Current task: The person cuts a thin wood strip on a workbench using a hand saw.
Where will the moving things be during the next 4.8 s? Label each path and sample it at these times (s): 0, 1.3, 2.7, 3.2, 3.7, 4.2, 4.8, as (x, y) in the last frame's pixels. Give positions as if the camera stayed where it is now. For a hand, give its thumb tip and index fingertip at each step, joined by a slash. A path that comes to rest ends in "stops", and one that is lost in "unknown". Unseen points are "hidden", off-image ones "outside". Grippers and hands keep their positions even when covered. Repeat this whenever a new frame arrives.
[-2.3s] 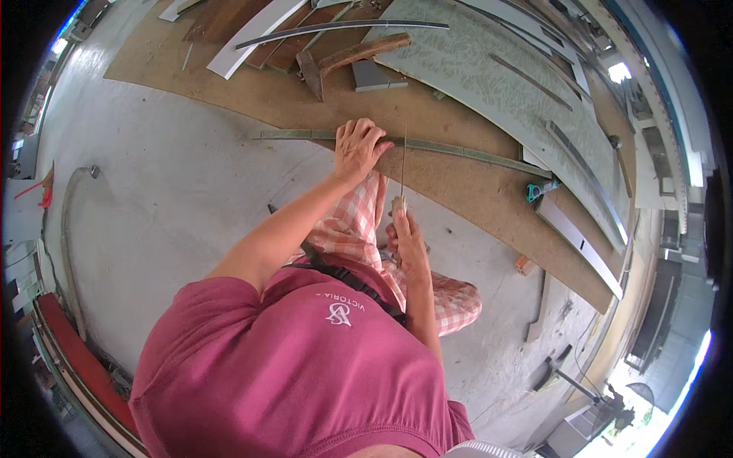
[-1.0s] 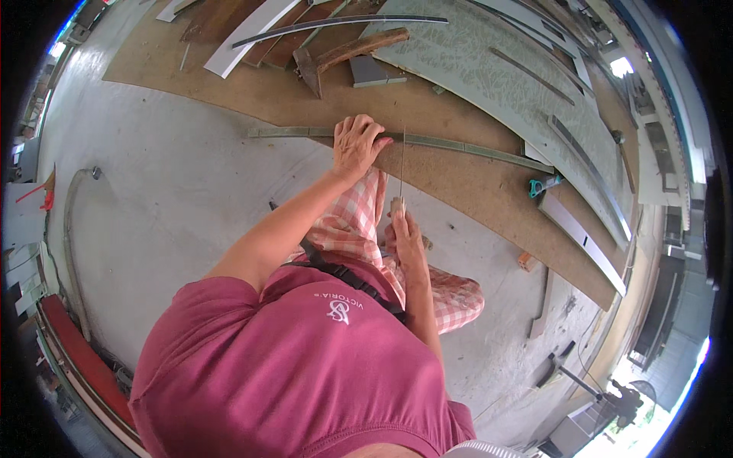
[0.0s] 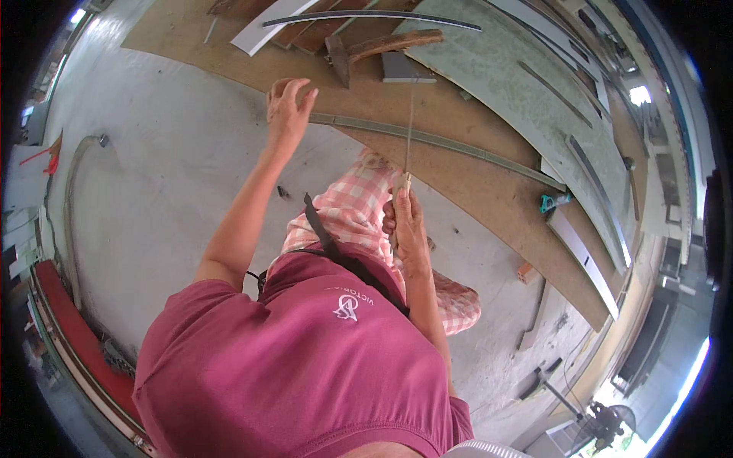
hand saw with wooden handle: (407, 167) (454, 188) (441, 190) (443, 189) (435, 203) (438, 200) (444, 194)
thin green-gray wood strip: (415, 135) (508, 164) stops
left hand: (315, 94)/(306, 82) (432, 144)/(429, 131) (437, 147)/(439, 138) stops
right hand: (403, 189)/(390, 194) (441, 214)/(425, 214) (435, 210)/(422, 215) (440, 206)/(425, 211) (428, 224)/(417, 228) (434, 218)/(421, 222) (438, 212)/(425, 216)

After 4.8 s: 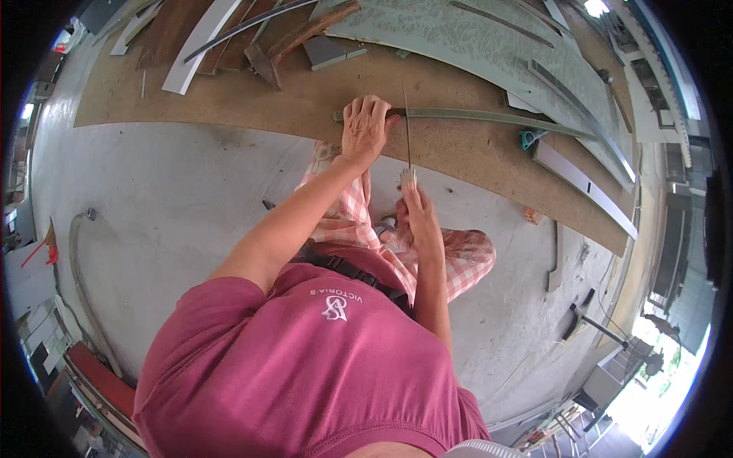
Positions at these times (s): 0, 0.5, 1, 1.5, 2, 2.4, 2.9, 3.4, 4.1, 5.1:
hand saw with wooden handle: (410, 161) (410, 155) (414, 156) (412, 160) (408, 179) (408, 169) (410, 177) (412, 181) (411, 158) (406, 175)

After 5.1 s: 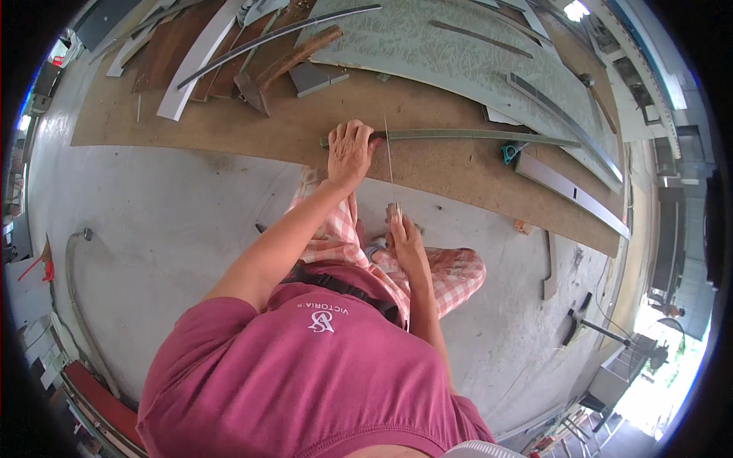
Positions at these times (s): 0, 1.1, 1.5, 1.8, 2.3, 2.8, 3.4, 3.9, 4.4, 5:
hand saw with wooden handle: (393, 195) (396, 181) (399, 177) (398, 198) (399, 191) (399, 180) (398, 188) (398, 195) (398, 200) (397, 173)
right hand: (394, 214)/(387, 222) (399, 201)/(388, 211) (400, 197)/(390, 205) (397, 212)/(389, 222) (398, 203)/(392, 213) (400, 195)/(392, 205) (398, 206)/(390, 216) (398, 208)/(390, 218) (398, 213)/(390, 223) (396, 191)/(386, 201)

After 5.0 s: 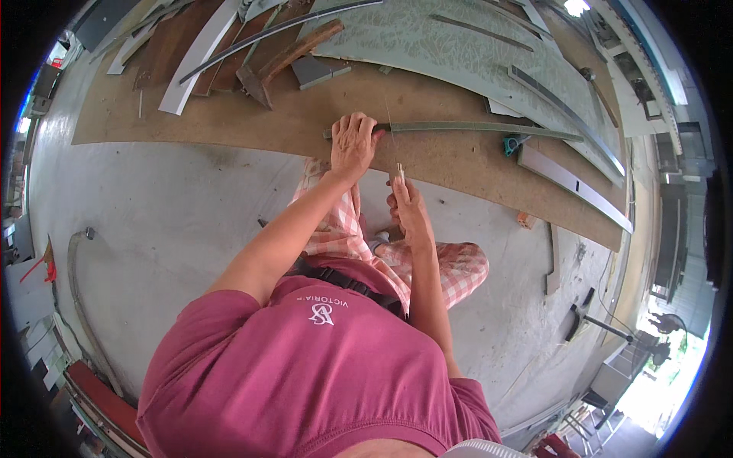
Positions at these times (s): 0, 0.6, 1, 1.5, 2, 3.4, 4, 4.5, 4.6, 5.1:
hand saw with wooden handle: (399, 165) (398, 179) (398, 176) (398, 178) (398, 172) (414, 182) (409, 184) (407, 182) (407, 184) (407, 173)
thin green-gray wood strip: (451, 126) (450, 126) (452, 125) (451, 126) (451, 124) (405, 111) stops
left hand: (377, 135)/(374, 125) (378, 134)/(374, 123) (379, 135)/(374, 124) (378, 135)/(373, 125) (377, 133)/(373, 123) (392, 108)/(388, 103) stops
right hand: (398, 182)/(388, 192) (397, 192)/(388, 202) (398, 191)/(388, 201) (399, 196)/(389, 206) (398, 188)/(389, 197) (416, 200)/(401, 207) (409, 200)/(400, 209) (408, 200)/(396, 208) (409, 200)/(397, 210) (409, 190)/(397, 201)

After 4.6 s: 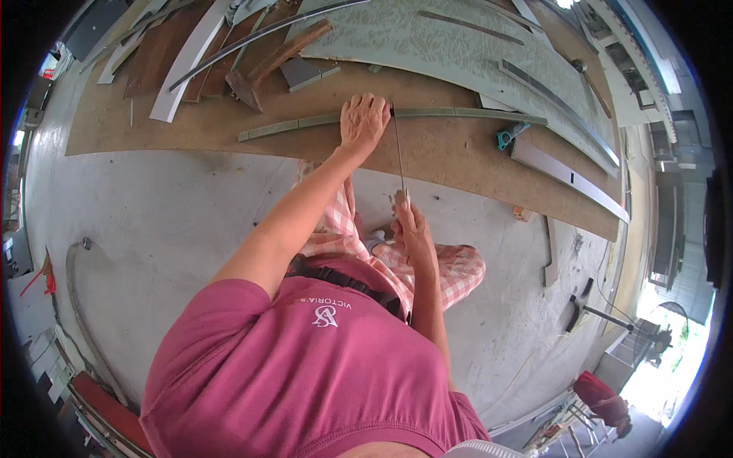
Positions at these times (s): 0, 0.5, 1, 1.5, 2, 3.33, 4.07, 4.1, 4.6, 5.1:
hand saw with wooden handle: (402, 184) (402, 173) (406, 167) (404, 172) (403, 181) (402, 190) (402, 188) (402, 189) (405, 170) (404, 164)
right hand: (405, 201)/(393, 211) (405, 191)/(393, 202) (406, 188)/(393, 198) (406, 190)/(393, 199) (404, 199)/(394, 210) (403, 207)/(392, 219) (404, 206)/(393, 214) (403, 207)/(392, 216) (405, 185)/(393, 196) (405, 182)/(393, 194)

